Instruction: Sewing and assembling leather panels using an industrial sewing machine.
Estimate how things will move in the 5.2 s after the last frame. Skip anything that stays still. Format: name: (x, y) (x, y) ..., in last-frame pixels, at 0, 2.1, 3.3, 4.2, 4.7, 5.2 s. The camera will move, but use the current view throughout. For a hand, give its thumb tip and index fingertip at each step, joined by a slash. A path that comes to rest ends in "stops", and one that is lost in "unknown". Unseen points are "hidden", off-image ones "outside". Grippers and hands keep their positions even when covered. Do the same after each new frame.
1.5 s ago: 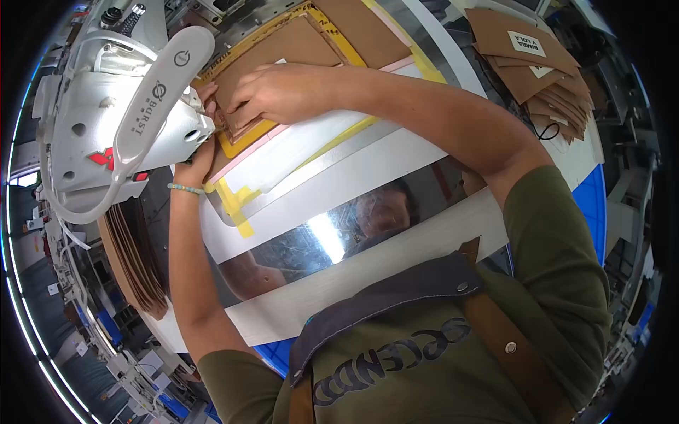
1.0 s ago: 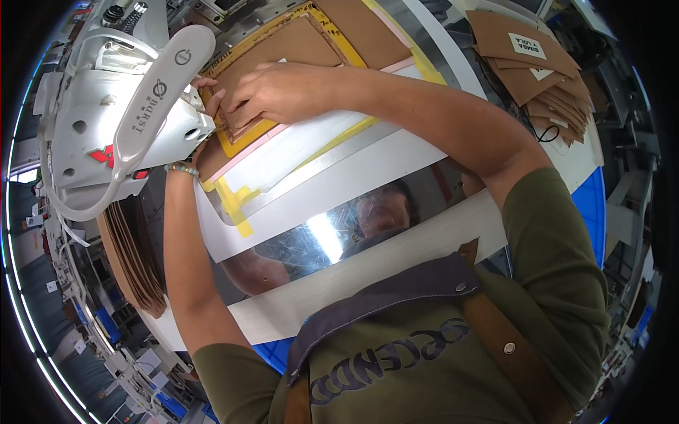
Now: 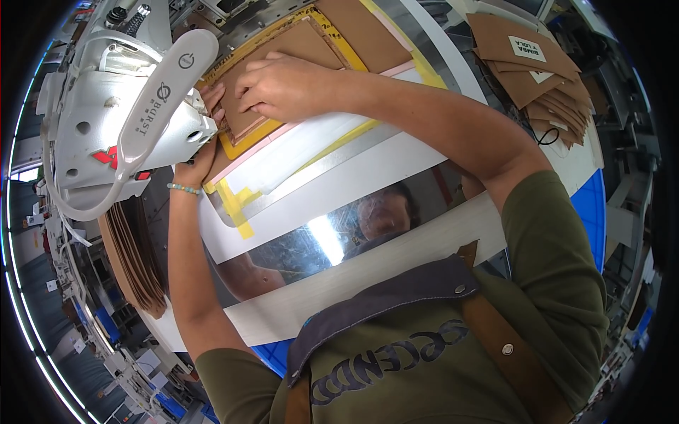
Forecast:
brown leather panel with white BIMBA Y LOLA label: (291, 61) (282, 72) (288, 82) (307, 121) stops
left hand: (222, 113)/(226, 92) (223, 127)/(219, 94) (216, 133)/(207, 115) (297, 310)/(330, 281) outside (271, 160)/(253, 131)
right hand: (257, 111)/(246, 111) (268, 112)/(246, 132) (261, 112)/(241, 120) (283, 131)/(266, 136) (385, 89)/(361, 77) (373, 90)/(346, 78)

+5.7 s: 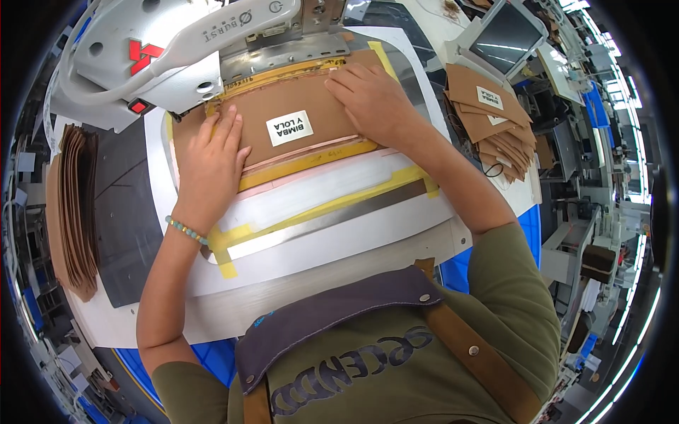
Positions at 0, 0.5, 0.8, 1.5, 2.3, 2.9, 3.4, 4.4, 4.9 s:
brown leather panel with white BIMBA Y LOLA label: (289, 121) (289, 119) (288, 119) (283, 121) (229, 140) (197, 153) (188, 155) stops
left hand: (244, 148)/(238, 115) (248, 145)/(240, 116) (251, 146)/(239, 115) (269, 143)/(267, 117) (255, 144)/(259, 118) (232, 141)/(237, 118) (199, 158)/(199, 132) (210, 180)/(208, 157) (197, 176)/(201, 151)
right hand: (349, 102)/(333, 89) (348, 104)/(332, 86) (352, 104)/(332, 87) (352, 103)/(329, 88) (294, 116)/(277, 105) (301, 150)/(286, 140) unknown

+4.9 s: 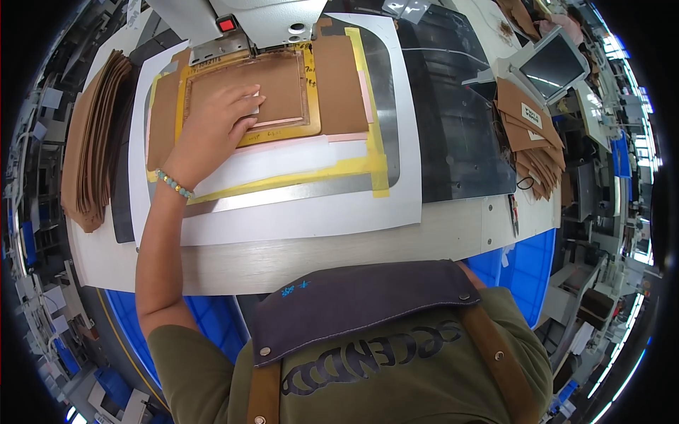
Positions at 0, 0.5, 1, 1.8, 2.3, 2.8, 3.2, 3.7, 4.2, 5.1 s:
brown leather panel with white BIMBA Y LOLA label: (246, 95) (244, 97) (244, 95) (243, 97) (243, 96) (242, 97) (241, 88) (245, 65) (246, 48) (246, 57)
left hand: (247, 120)/(258, 97) (239, 121)/(263, 103) (252, 127)/(276, 111) (270, 111)/(291, 88) (271, 117)/(290, 95) (272, 115)/(291, 86) (268, 110)/(286, 86) (267, 105)/(288, 86) (272, 78)/(284, 64) (165, 91)/(166, 72)
right hand: (452, 294)/(449, 288) (457, 293)/(455, 287) (341, 136)/(324, 120) (313, 142)/(303, 115) (310, 136)/(303, 116) (304, 145)/(302, 129) (305, 137)/(303, 121) (316, 111)/(307, 93) (341, 83)/(331, 75) (414, 117)/(405, 108)

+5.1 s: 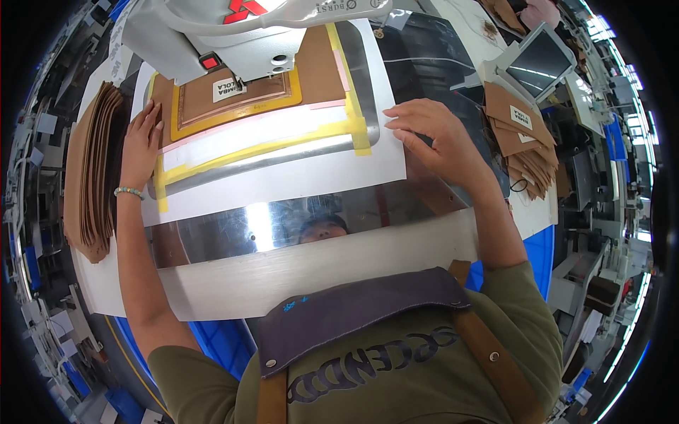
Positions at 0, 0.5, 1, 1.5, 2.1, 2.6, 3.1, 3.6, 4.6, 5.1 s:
brown leather panel with white BIMBA Y LOLA label: (233, 85) (286, 69) (326, 60) (183, 140) (149, 213) (182, 344) (188, 342) hidden hidden hidden
left hand: (158, 124)/(158, 104) (207, 105)/(210, 83) (242, 87)/(228, 94) (136, 207)/(136, 189) (109, 275)/(107, 277) (184, 382)/(183, 388) (177, 343)/(177, 351) (179, 196)/(178, 177) (272, 132)/(270, 124) (254, 130)/(250, 111)
right hand: (401, 137)/(392, 128) (345, 197)/(337, 187) (347, 188)/(336, 179) (355, 180)/(343, 172) (352, 176)/(339, 170) (357, 168)/(342, 163) (355, 174)/(340, 166) (342, 127)/(329, 115) (300, 128)/(291, 118) (373, 19)/(368, 20)

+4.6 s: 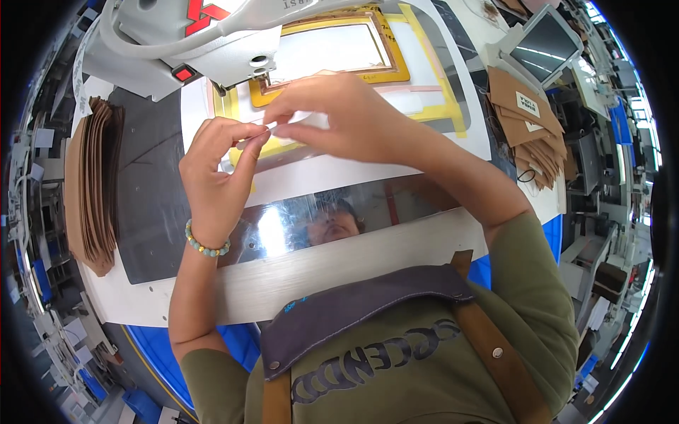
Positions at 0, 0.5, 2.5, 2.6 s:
left hand: (260, 138)/(257, 130) (244, 132)/(239, 113) (263, 133)/(249, 101) (262, 132)/(249, 100)
right hand: (289, 133)/(278, 123) (363, 5)/(358, 6) (380, 57)/(376, 60) (378, 56)/(373, 61)

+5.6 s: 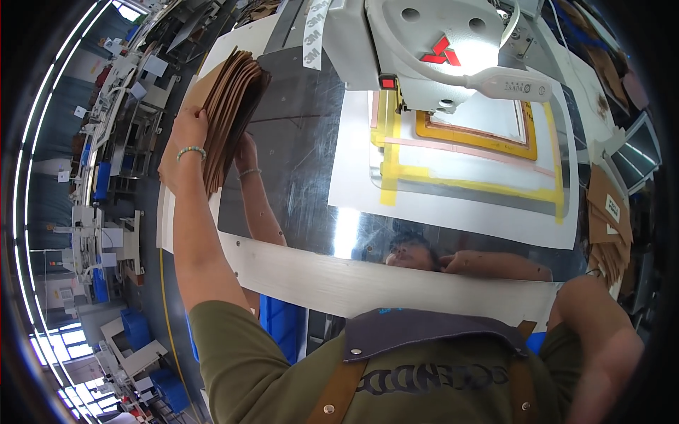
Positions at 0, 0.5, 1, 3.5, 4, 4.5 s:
plain brown leather panel: (194, 111) (180, 76) (304, 141) (325, 147) (306, 151) (320, 136)
left hand: (202, 109)/(199, 109) (170, 105)/(168, 105) (289, 198)/(295, 185) (260, 204)/(258, 182) (244, 232)/(246, 216) (242, 212)/(245, 193)

